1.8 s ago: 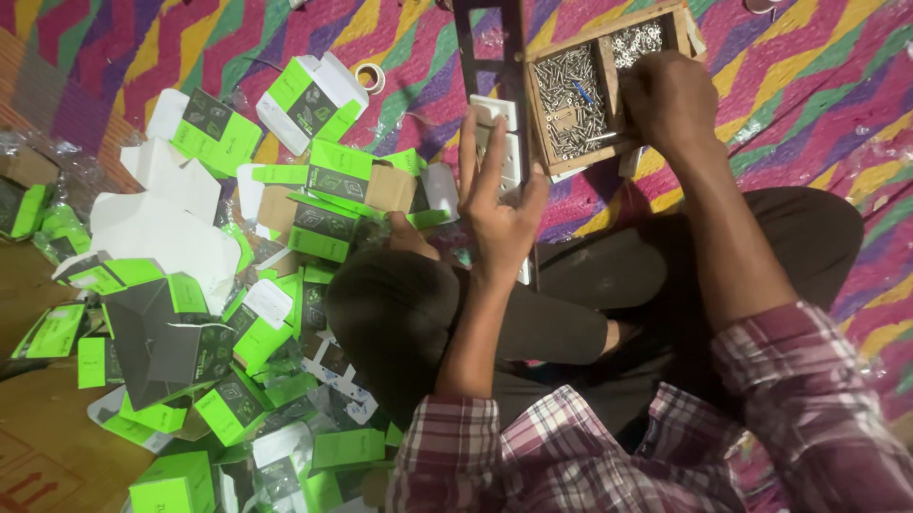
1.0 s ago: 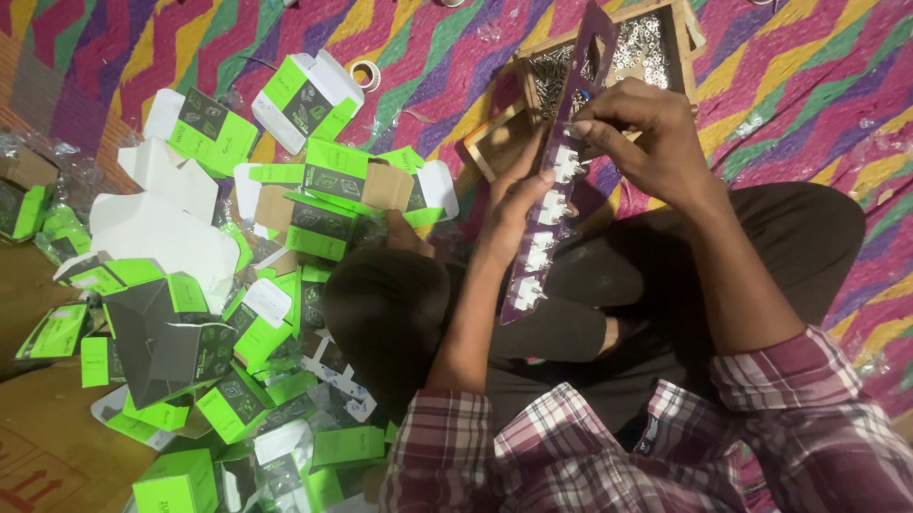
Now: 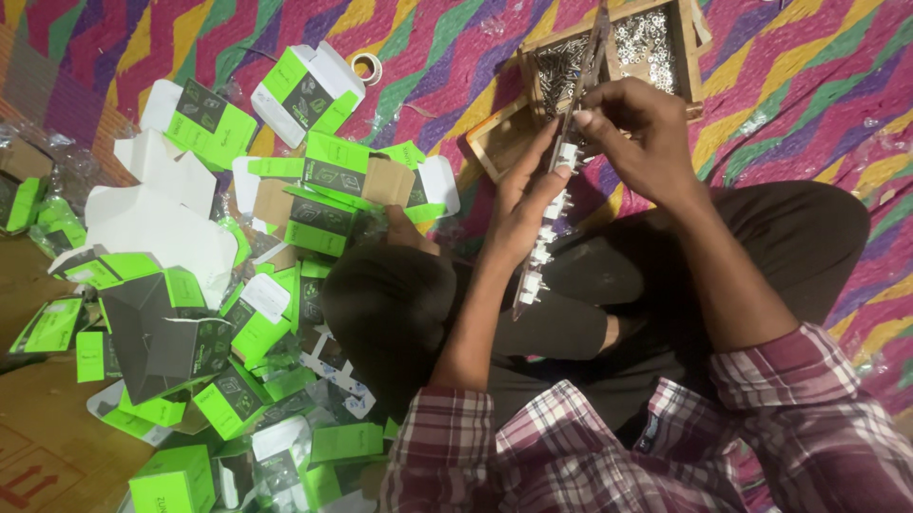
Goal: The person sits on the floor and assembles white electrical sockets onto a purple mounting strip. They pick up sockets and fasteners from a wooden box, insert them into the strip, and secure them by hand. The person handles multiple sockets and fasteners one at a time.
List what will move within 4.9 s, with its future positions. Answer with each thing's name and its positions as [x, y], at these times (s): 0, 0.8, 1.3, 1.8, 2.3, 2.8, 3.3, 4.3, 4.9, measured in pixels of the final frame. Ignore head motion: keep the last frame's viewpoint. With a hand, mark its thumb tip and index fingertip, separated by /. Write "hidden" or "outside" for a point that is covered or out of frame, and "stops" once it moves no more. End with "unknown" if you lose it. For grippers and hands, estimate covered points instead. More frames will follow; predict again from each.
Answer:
right hand: [582, 117]/[585, 113] [574, 127]/[581, 117] [574, 112]/[578, 115] [574, 140]/[576, 129] [574, 138]/[576, 124] [571, 137]/[575, 126] [575, 131]/[578, 127] [569, 129]/[573, 122] [566, 127]/[574, 117]

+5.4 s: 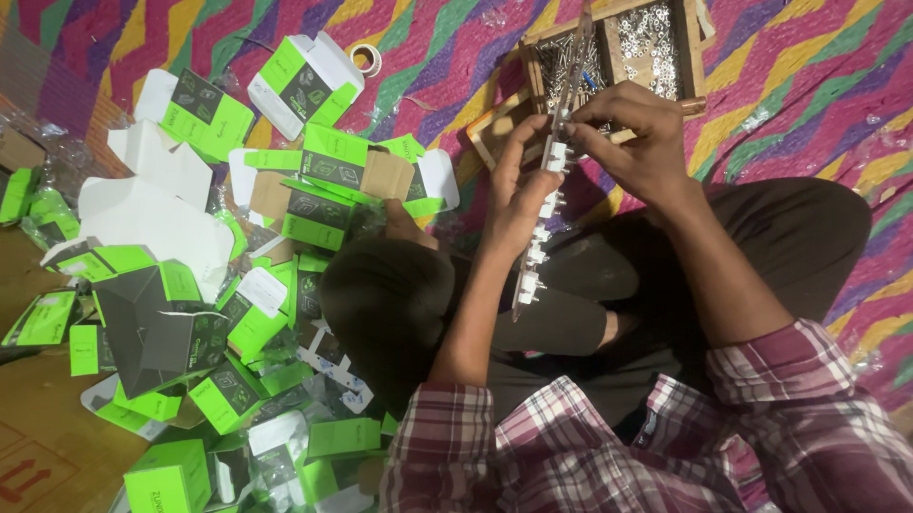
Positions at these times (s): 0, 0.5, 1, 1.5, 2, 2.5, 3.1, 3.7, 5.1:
purple mounting strip with white sockets: [551, 161] [553, 160] [556, 161] [554, 158] [540, 144] [533, 133] [536, 129] stops
left hand: [554, 176]/[546, 116] [556, 175]/[549, 117] [558, 180]/[553, 120] [557, 176]/[552, 119] [567, 168]/[545, 113] [557, 166]/[560, 120] stops
right hand: [573, 127]/[575, 118] [575, 130]/[579, 119] [583, 123]/[585, 114] [576, 126]/[578, 116] [592, 107]/[580, 107] [586, 107]/[567, 115] [596, 90]/[590, 116] [568, 109]/[584, 109] [573, 122]/[588, 118]

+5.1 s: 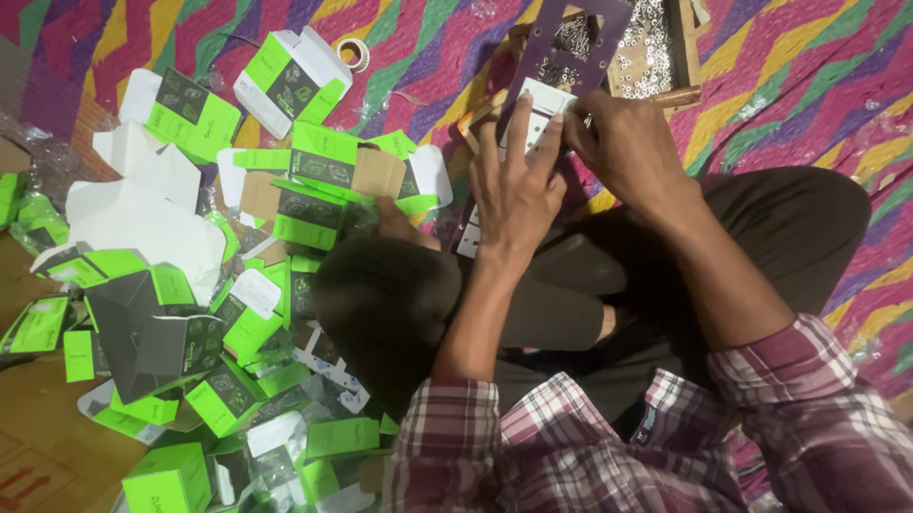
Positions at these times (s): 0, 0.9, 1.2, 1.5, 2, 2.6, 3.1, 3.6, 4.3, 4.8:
purple mounting strip with white sockets: [536, 125] [512, 122] [512, 122] [519, 120] [516, 120] [523, 119] [528, 117] [532, 117] [536, 115] [506, 111]
left hand: [551, 177]/[557, 119] [539, 159]/[536, 109] [541, 157]/[533, 107] [545, 159]/[539, 108] [546, 158]/[538, 105] [542, 158]/[542, 109] [553, 159]/[548, 106] [556, 164]/[554, 112] [546, 163]/[562, 98] [540, 151]/[523, 87]
right hand: [566, 118]/[582, 114] [617, 82]/[622, 76] [607, 73]/[609, 74] [604, 78]/[605, 77] [609, 59]/[606, 48] [574, 99]/[592, 92] [608, 65]/[606, 64] [582, 89]/[575, 90] [571, 94]/[602, 68] [635, 32]/[629, 22]

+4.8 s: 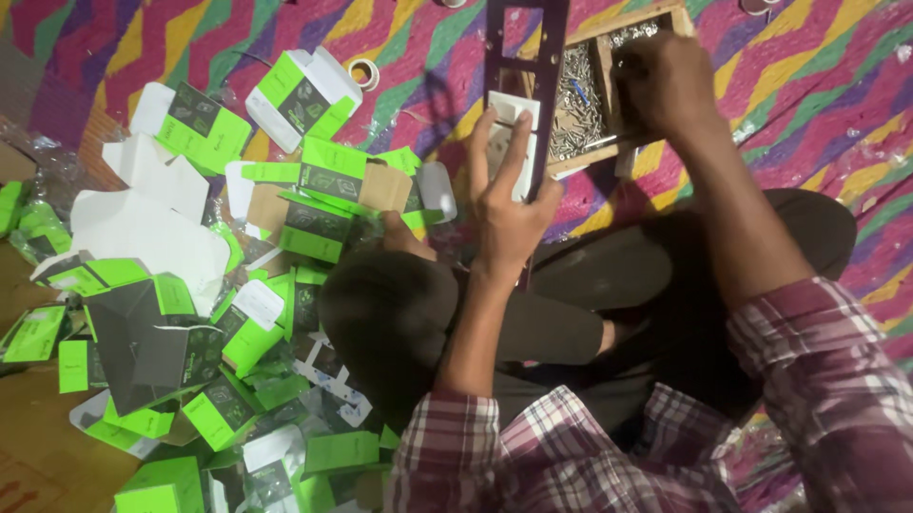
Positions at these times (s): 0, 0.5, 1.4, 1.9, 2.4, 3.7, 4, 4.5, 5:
purple mounting strip with white sockets: [511, 140] [544, 162] [547, 169] [546, 165] [548, 166] [549, 169] [553, 168] [555, 171] [561, 172]
left hand: [542, 178]/[528, 118] [543, 187]/[534, 120] [548, 186]/[545, 124] [544, 181]/[541, 120] [549, 180]/[547, 126] [552, 184]/[545, 128] [555, 184]/[550, 130] [559, 189]/[555, 133] [564, 193]/[564, 137]
right hand: [631, 66]/[625, 57] [625, 66]/[627, 60] [559, 121]/[562, 123] [562, 129]/[560, 120] [566, 128]/[568, 113] [569, 131]/[575, 124] [573, 130]/[579, 128] [595, 109]/[585, 100] [598, 125]/[599, 109]

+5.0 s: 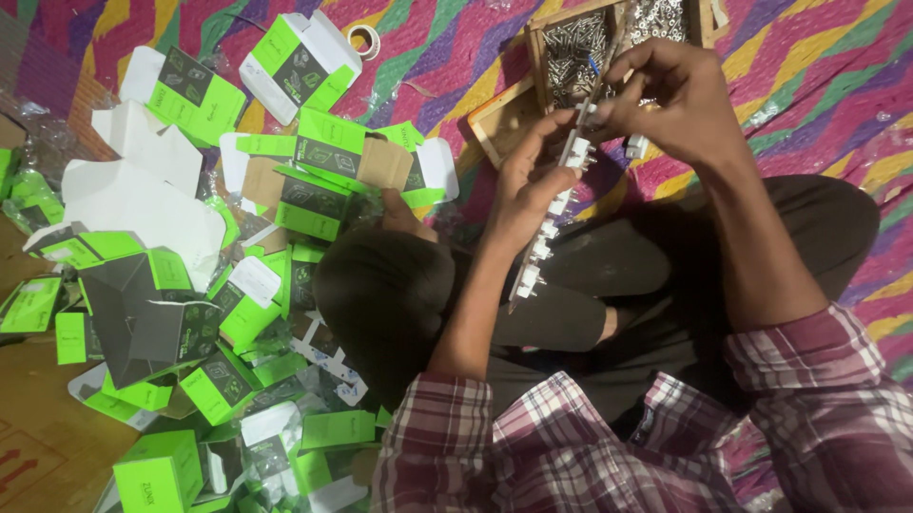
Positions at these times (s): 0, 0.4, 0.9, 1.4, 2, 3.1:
purple mounting strip with white sockets: [572, 152] [575, 155] [573, 152] [558, 121] [577, 162] [582, 172]
small white switch module: [636, 145] [636, 145] hidden hidden [758, 165] [703, 142]
left hand: [575, 175]/[577, 115] [572, 176]/[573, 117] [569, 176]/[572, 119] [585, 172]/[588, 120] [598, 199]/[631, 175] [588, 202]/[632, 161]
right hand: [614, 103]/[615, 86] [617, 91]/[615, 80] [598, 97]/[603, 92] [630, 153]/[651, 144] [798, 153]/[790, 129] [698, 138]/[710, 87]

